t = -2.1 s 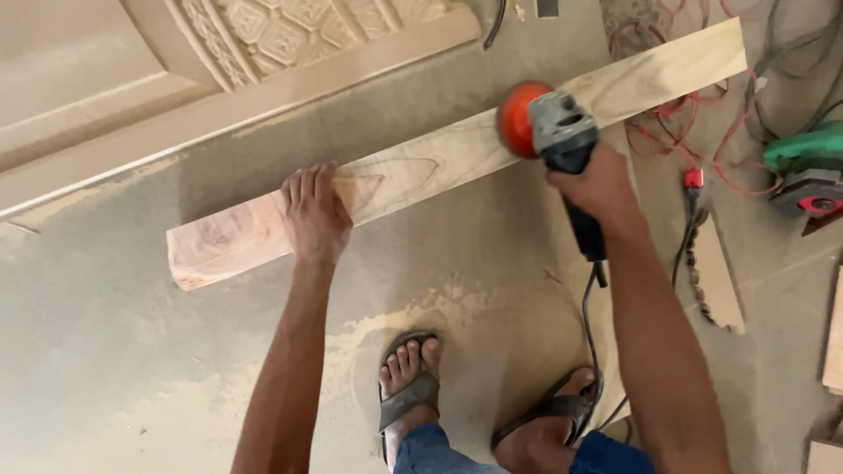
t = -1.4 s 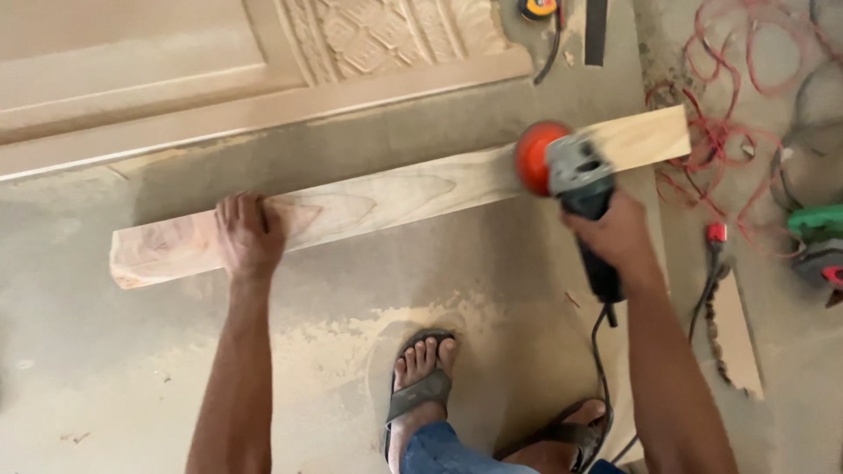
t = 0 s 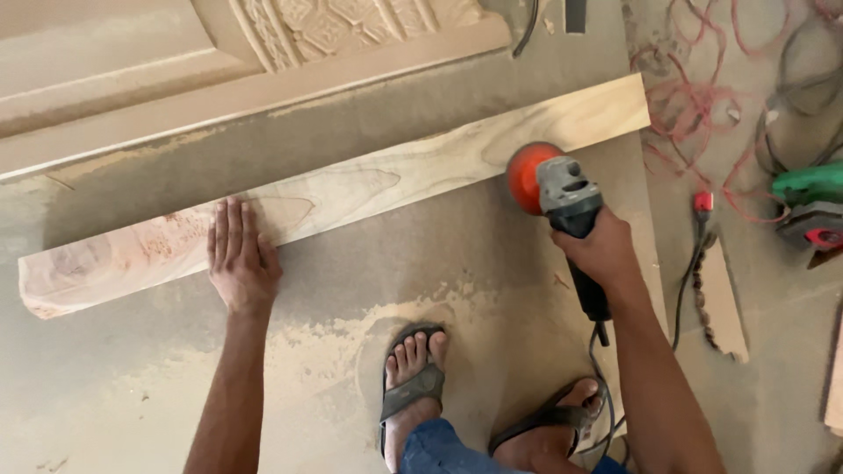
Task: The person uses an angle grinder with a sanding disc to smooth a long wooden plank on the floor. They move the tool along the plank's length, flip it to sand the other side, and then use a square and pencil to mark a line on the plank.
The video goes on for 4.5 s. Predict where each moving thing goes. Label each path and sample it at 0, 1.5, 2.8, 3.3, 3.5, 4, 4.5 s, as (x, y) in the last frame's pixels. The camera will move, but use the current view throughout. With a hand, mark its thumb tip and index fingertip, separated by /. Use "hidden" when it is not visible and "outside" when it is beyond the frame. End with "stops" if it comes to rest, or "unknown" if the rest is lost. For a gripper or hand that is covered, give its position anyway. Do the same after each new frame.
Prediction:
long pale wooden plank: (345, 192) (365, 178) (359, 172) (363, 169) (364, 168) (373, 161) (365, 165)
angle grinder with orange sanding disc: (569, 211) (565, 149) (608, 164) (642, 160) (702, 159) (555, 145) (517, 144)
left hand: (260, 231)/(248, 202) (439, 140)/(432, 114) (451, 137)/(450, 105) (453, 138)/(451, 107) (455, 140)/(454, 108) (374, 150)/(374, 108) (369, 154)/(362, 121)
right hand: (552, 230)/(575, 203) (555, 177)/(574, 163) (591, 191)/(613, 166) (623, 189)/(651, 152) (676, 177)/(704, 167) (548, 172)/(562, 151) (516, 173)/(541, 149)

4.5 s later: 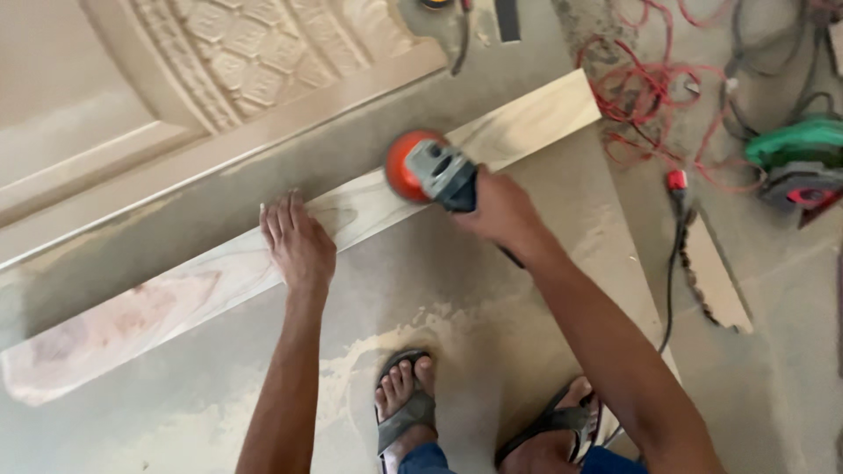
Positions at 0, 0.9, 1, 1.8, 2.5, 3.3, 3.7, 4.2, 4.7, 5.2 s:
long pale wooden plank: (310, 232) (306, 226) (300, 235) (315, 286) (421, 186) (329, 234) (342, 225) (390, 201) (401, 185) (389, 186)
angle grinder with orange sanding disc: (450, 184) (644, 164) (640, 169) (559, 194) (480, 227) (201, 375) (263, 331) (502, 205) (368, 281) (416, 250)
left hand: (312, 220)/(298, 191) (318, 255)/(282, 195) (296, 275)/(253, 211) (315, 302)/(281, 281) (313, 278)/(284, 255) (173, 377)/(143, 366) (176, 379)/(145, 367) (179, 385)/(148, 367) (248, 321)/(225, 306) (239, 325)/(219, 311)
right hand: (455, 213)/(475, 185) (619, 184)/(641, 179) (619, 182)/(637, 173) (536, 219)/(553, 184) (471, 260)/(488, 216) (225, 396)/(228, 355) (278, 363)/(281, 316) (491, 241)/(513, 205) (380, 311)/(385, 268) (424, 287)/(430, 238)

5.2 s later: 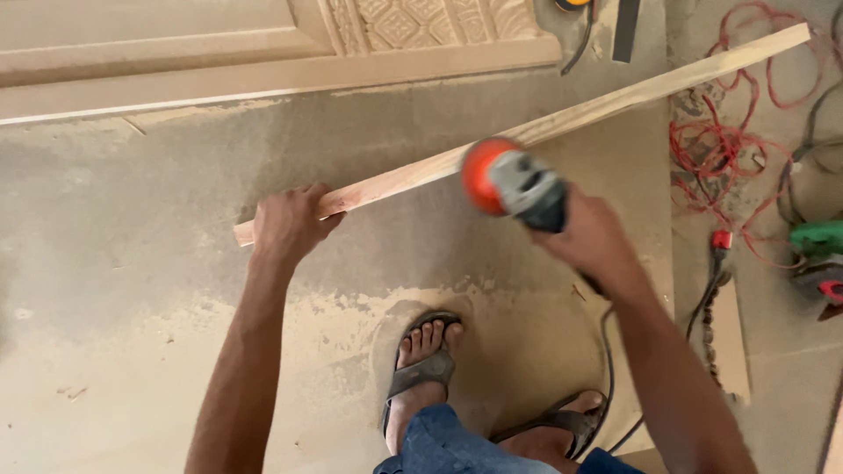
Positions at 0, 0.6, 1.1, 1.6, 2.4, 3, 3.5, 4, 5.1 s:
long pale wooden plank: (520, 137) (427, 176) (421, 175) (424, 180) (402, 189) (342, 186) (370, 176) (372, 176) (341, 215)
angle grinder with orange sanding disc: (533, 198) (546, 205) (512, 209) (632, 197) (757, 188) (567, 204) (688, 216) (639, 213) (714, 214)
left hand: (340, 215)/(327, 197) (248, 229)/(231, 212) (379, 198)/(362, 178) (440, 192)/(425, 168) (433, 197)/(414, 178) (452, 189)/(439, 164) (481, 185)/(463, 164) (481, 182)/(465, 161) (469, 245)/(478, 190)
right hand: (531, 231)/(547, 192) (539, 239)/(558, 204) (511, 241)/(531, 212) (607, 220)/(642, 193) (724, 209)/(754, 200) (561, 239)/(591, 214) (664, 240)/(694, 222) (624, 247)/(651, 214) (685, 229)/(696, 220)

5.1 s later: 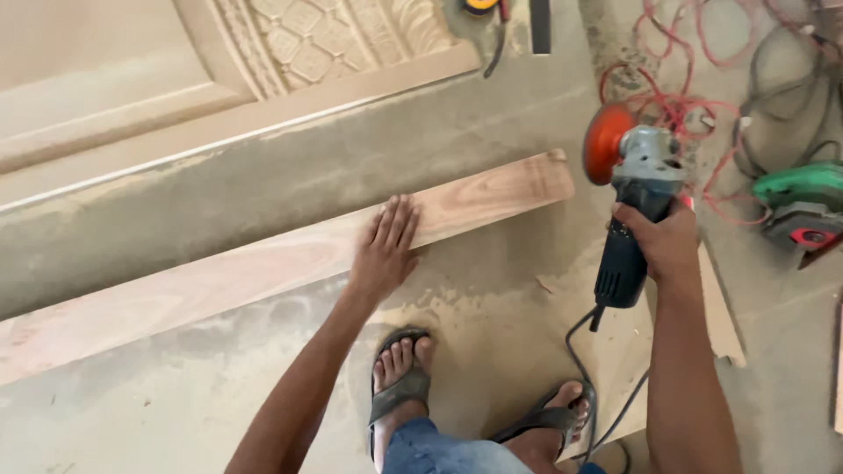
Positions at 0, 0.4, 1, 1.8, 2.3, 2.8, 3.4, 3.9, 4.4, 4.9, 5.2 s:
long pale wooden plank: (283, 261) (292, 267) (322, 257) (313, 258) (297, 267) (293, 254) (273, 274) (263, 280) (285, 267) (288, 250) (247, 275)
angle grinder with orange sanding disc: (639, 191) (530, 227) (601, 211) (626, 237) (586, 248) stops
left hand: (418, 262)/(412, 209) (408, 259)/(399, 209) (409, 258)/(404, 208) (408, 257)/(402, 209) (360, 272)/(343, 234) (226, 283)/(177, 266) (217, 289)/(159, 280) (165, 303)/(108, 303) (188, 301)/(126, 313) (265, 294)/(276, 276) (177, 315)/(208, 272)
right hand: (616, 211)/(628, 199) (526, 251)/(545, 223) (582, 228)/(609, 210) (601, 251)/(634, 249) (396, 229)/(415, 184) (336, 272)/(324, 206) (352, 267)/(357, 211) (385, 236)/(397, 193) (436, 255)/(429, 181) (437, 218)/(427, 160) (427, 289)/(412, 208)

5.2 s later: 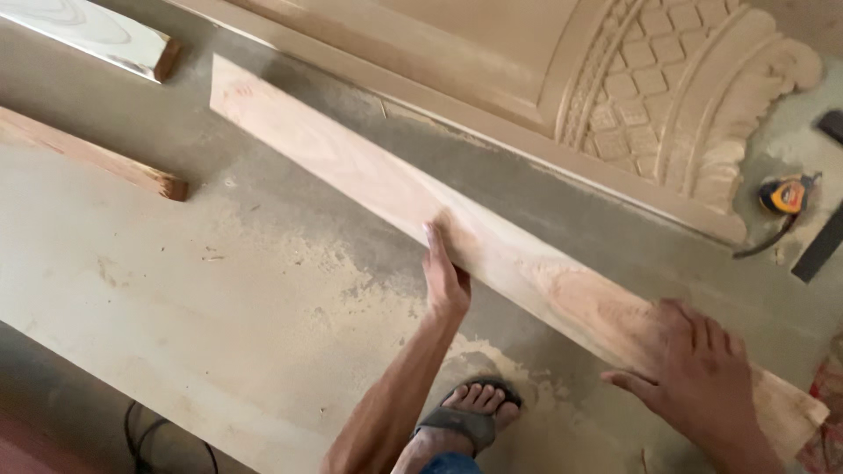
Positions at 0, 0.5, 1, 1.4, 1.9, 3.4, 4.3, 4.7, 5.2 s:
long pale wooden plank: (487, 248) (413, 126) (403, 125) (344, 141) (379, 153) (426, 146) (460, 137) (436, 92) (454, 89)
left hand: (426, 233)/(445, 220) (346, 96)/(380, 75) (377, 143)/(439, 117) (371, 204)/(436, 165) (348, 197)/(451, 151) (459, 245)/(475, 236) (461, 247)/(472, 202) (495, 240)/(500, 229) (528, 255)/(531, 219)
right hand: (611, 374)/(664, 309) (624, 367)/(656, 341) (523, 378)/(573, 353) (385, 454)/(490, 365) (428, 439)/(547, 354) (507, 415)/(532, 312) (590, 349)/(600, 262) (597, 292)/(592, 247) (625, 300)/(641, 268)

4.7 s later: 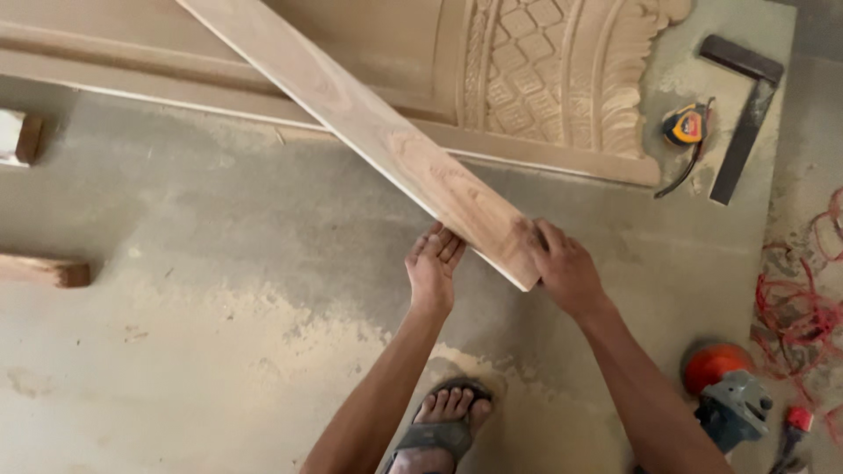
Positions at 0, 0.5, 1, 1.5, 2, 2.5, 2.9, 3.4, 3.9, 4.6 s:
long pale wooden plank: (342, 105) (359, 100) (378, 103) (382, 108) (382, 107) (384, 110) (386, 112) (377, 116) (322, 100) (334, 114)
left hand: (435, 234)/(439, 223) (469, 240)/(463, 206) (523, 259)/(528, 223) (532, 261)/(535, 227) (525, 259)/(530, 224) (531, 248)/(532, 214) (526, 261)/(528, 226) (525, 252)/(525, 216) (386, 226)/(363, 195) (368, 222)/(343, 194)
right hand: (538, 258)/(522, 218) (567, 260)/(572, 228) (572, 265)/(576, 231) (573, 265)/(576, 233) (573, 268)/(575, 235) (567, 268)/(573, 235) (566, 268)/(572, 237) (565, 265)/(569, 235) (565, 246)/(559, 234) (369, 180)/(403, 119)

